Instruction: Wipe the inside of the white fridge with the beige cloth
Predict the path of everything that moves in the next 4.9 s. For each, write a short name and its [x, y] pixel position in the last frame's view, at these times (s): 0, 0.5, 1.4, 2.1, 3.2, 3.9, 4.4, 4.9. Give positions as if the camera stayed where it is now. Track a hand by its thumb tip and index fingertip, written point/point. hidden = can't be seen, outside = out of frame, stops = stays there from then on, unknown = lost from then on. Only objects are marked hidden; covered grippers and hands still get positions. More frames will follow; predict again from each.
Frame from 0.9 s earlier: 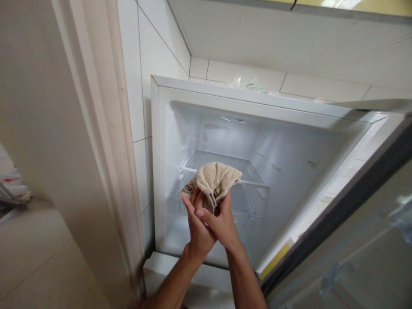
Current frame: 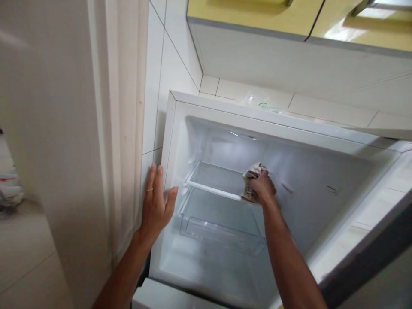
beige cloth: [254, 182] [235, 172] [201, 178] [198, 146] [253, 152] [242, 157] [213, 161] [205, 175]
left hand: [173, 188]/[161, 168] [176, 181]/[158, 165] stops
right hand: [250, 177]/[262, 172] [231, 168]/[231, 167] [198, 169]/[193, 164] [202, 145]/[208, 128] [245, 147]/[243, 140] [236, 161]/[242, 156] [204, 163]/[200, 163] [198, 179]/[189, 178]

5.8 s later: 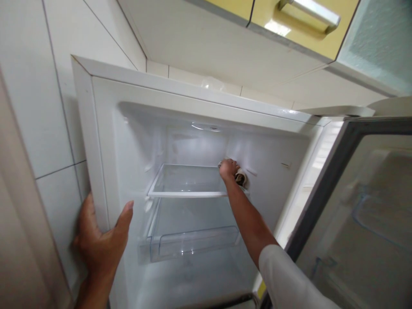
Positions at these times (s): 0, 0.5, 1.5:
beige cloth: [238, 176] [226, 149] [222, 144]
right hand: [224, 164]/[223, 164] [227, 155]/[226, 148] [231, 129]/[231, 129]

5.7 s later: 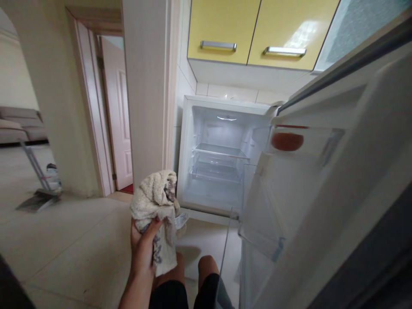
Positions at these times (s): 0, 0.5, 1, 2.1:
beige cloth: [156, 215] hidden hidden [213, 207]
white fridge door: hidden [238, 149] [229, 146] [227, 142]

